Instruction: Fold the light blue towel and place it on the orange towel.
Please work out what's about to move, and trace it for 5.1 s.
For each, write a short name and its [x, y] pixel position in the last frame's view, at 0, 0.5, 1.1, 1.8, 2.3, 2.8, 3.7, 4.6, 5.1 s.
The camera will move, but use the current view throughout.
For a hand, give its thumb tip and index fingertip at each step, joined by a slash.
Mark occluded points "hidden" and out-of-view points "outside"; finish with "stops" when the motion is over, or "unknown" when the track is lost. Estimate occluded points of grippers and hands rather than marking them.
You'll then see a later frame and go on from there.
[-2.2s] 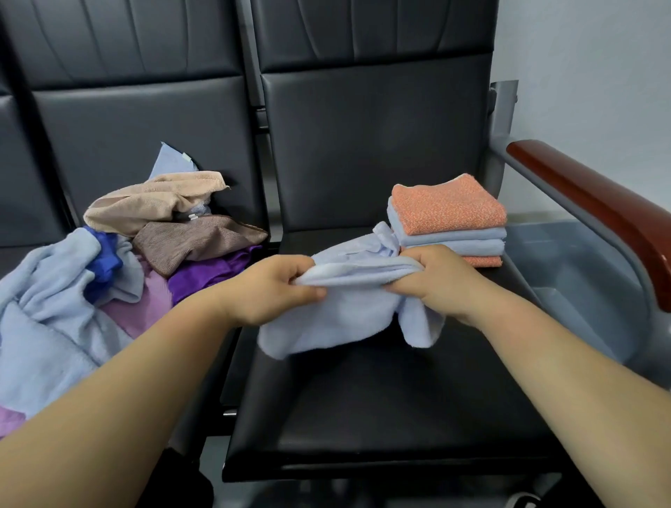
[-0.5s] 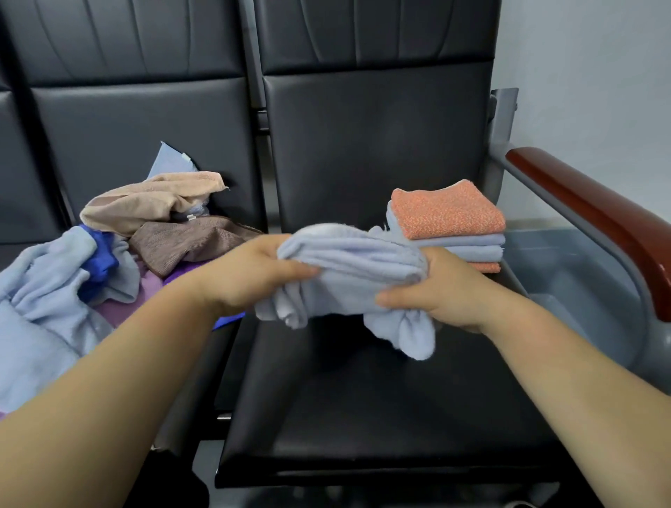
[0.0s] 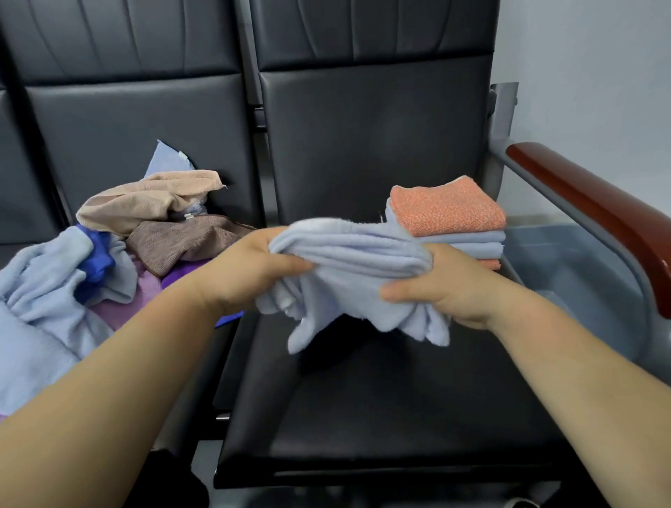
light blue towel: [353, 272] [353, 273] [346, 276] [328, 231] [336, 266] [343, 307] [346, 370] [350, 371] [345, 364]
left hand: [316, 267]/[316, 262] [311, 263]/[306, 265] [305, 254]/[316, 248] [250, 208]/[251, 207] [248, 302]/[267, 288] [287, 329]/[287, 321] [294, 308]/[276, 326] [290, 296]/[280, 298] [269, 293]/[265, 295]
right hand: [378, 293]/[369, 270] [378, 294]/[370, 277] [392, 317]/[401, 306] [386, 210]/[386, 211] [391, 283]/[387, 261] [394, 328]/[403, 323] [403, 324]/[412, 326] [434, 300]/[441, 299] [430, 295]/[433, 297]

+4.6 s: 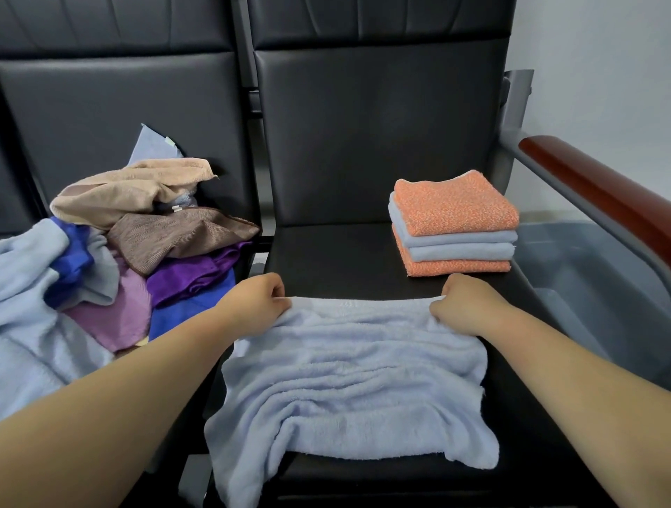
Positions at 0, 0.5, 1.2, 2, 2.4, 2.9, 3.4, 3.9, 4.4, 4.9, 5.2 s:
light blue towel: [351, 379] [346, 373] [300, 181] [322, 339] [331, 354] [366, 366] [366, 340] [361, 334] [368, 335] [371, 353] [380, 359]
left hand: [287, 298]/[277, 300] [264, 295]/[260, 297] [158, 138]/[149, 156] [206, 334]/[196, 333] [243, 329]/[244, 338] [255, 341]/[270, 347] [258, 296]/[249, 297] [267, 284]/[255, 291] [334, 323]/[322, 309] [335, 331]/[334, 305] [356, 373]/[361, 351]
right hand: [442, 304]/[450, 303] [438, 299]/[441, 302] [427, 135]/[422, 154] [424, 313]/[433, 321] [412, 325]/[415, 331] [474, 335]/[472, 347] [456, 282]/[455, 294] [453, 271]/[455, 285] [414, 317]/[415, 313] [400, 371]/[418, 389] [420, 387]/[411, 390]

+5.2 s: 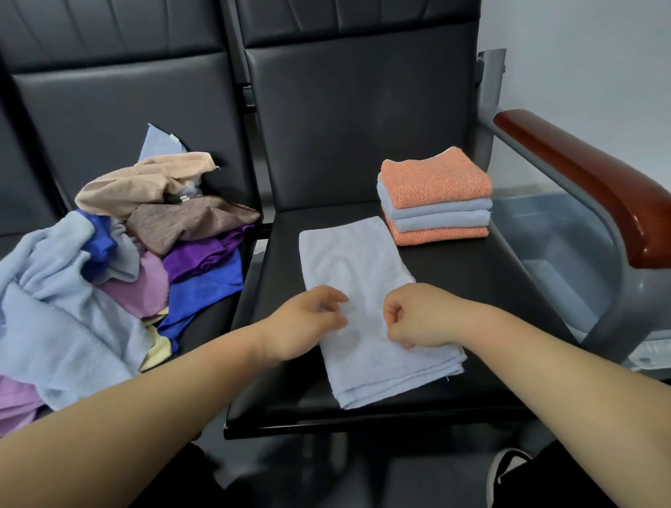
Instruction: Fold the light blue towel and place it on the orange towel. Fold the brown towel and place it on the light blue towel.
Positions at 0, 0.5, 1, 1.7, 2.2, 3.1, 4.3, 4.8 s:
light blue towel: [365, 309] [359, 288] [350, 318] [355, 306] [354, 263] [431, 169] stops
brown towel: [187, 221] [187, 221] [187, 221] [187, 221] [187, 221] [187, 221] [183, 221] [221, 224]
left hand: [345, 323]/[350, 306] [338, 315]/[329, 318] [278, 301]/[282, 302] [304, 269]/[291, 277] [307, 228]/[305, 237] [370, 201]/[366, 210] [94, 236]/[77, 226] [192, 207]/[173, 220]
right hand: [401, 331]/[393, 335] [369, 362]/[402, 340] [389, 307]/[381, 306] [385, 266]/[407, 276] [388, 233]/[398, 228] [457, 194]/[488, 196] [180, 238]/[188, 236] [221, 176]/[218, 184]

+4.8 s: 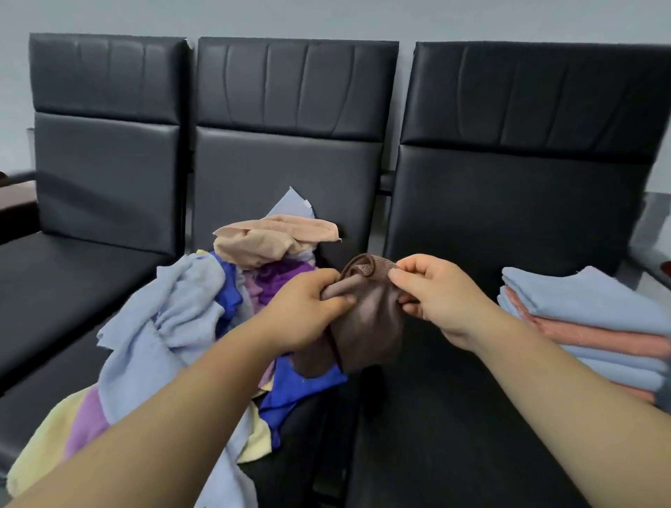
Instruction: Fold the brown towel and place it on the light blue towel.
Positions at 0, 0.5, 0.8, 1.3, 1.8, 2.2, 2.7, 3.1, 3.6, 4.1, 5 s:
brown towel: [362, 314] [502, 447] [512, 460] [529, 449] [457, 445] [432, 425] [465, 273] [458, 370] [461, 472] [469, 477] [487, 467]
left hand: [352, 298]/[330, 305] [493, 361]/[490, 365] [505, 359]/[508, 345] [494, 382]/[478, 396] [444, 340]/[425, 359] [369, 333]/[372, 340] [383, 270]/[390, 282] [386, 376]/[372, 384] [372, 403]/[374, 406] [400, 399]/[393, 410] [412, 414]/[415, 424]
right hand: [389, 272]/[385, 280] [525, 439]/[517, 411] [529, 432]/[530, 435] [544, 412]/[536, 418] [572, 469]/[599, 480] [543, 398]/[541, 395] [584, 287]/[573, 292] [557, 418]/[564, 430] [557, 463]/[555, 471] [562, 440]/[573, 462] [626, 494]/outside

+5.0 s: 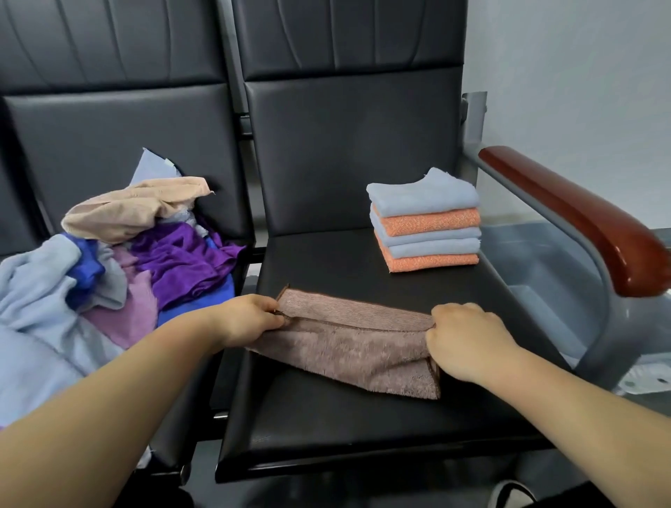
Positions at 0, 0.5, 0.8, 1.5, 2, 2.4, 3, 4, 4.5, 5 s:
brown towel: [351, 342] [345, 339] [349, 338] [359, 338] [354, 337] [354, 326] [357, 317] [353, 342] [363, 335] [359, 331]
left hand: [283, 321]/[285, 328] [272, 283]/[265, 297] [281, 282]/[276, 294] [302, 295]/[277, 285] [360, 337]/[336, 325] [356, 331]/[337, 314] [346, 375]/[353, 356] [301, 312]/[290, 306] [321, 326]/[328, 314] [310, 328]/[319, 310]
right hand: [433, 323]/[438, 330] [425, 312]/[439, 321] [426, 305]/[438, 316] [431, 306]/[443, 301] [426, 295]/[421, 286] [406, 337]/[403, 342] [395, 353]/[380, 354] [379, 326]/[375, 294] [390, 312]/[396, 308] [384, 315]/[392, 284]

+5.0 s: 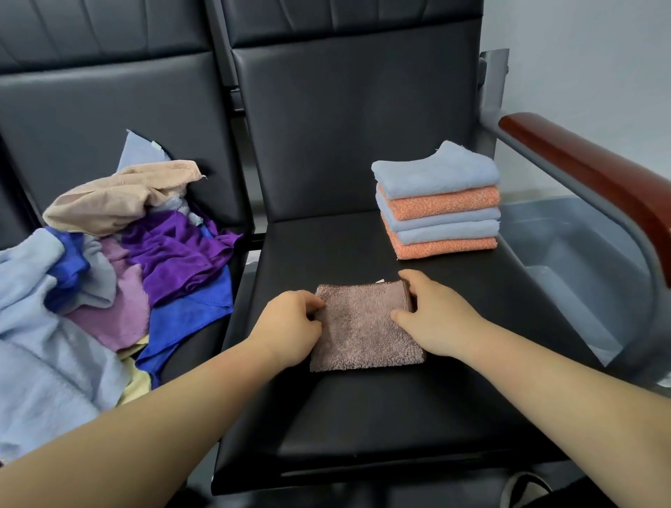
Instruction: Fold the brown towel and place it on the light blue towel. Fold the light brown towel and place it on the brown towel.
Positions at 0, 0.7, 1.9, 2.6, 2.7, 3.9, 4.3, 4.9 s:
brown towel: [365, 326] [386, 265] [434, 158] stops
light brown towel: [117, 195] [117, 195] [117, 195] [112, 185] [115, 186] [339, 272] [340, 311] [336, 324]
left hand: [312, 323]/[321, 303] [333, 273]/[318, 254] [319, 243]/[298, 229] [64, 215]/[48, 200] [70, 211]/[49, 194] [319, 234]/[308, 236] [288, 269]/[282, 273] [248, 304]/[249, 289]
right hand: [391, 309]/[400, 274] [419, 251]/[427, 258] [375, 247]/[394, 242] [113, 197]/[116, 181] [123, 202]/[122, 191] [369, 310]/[360, 307] [400, 244]/[386, 251] [405, 266]/[398, 265]

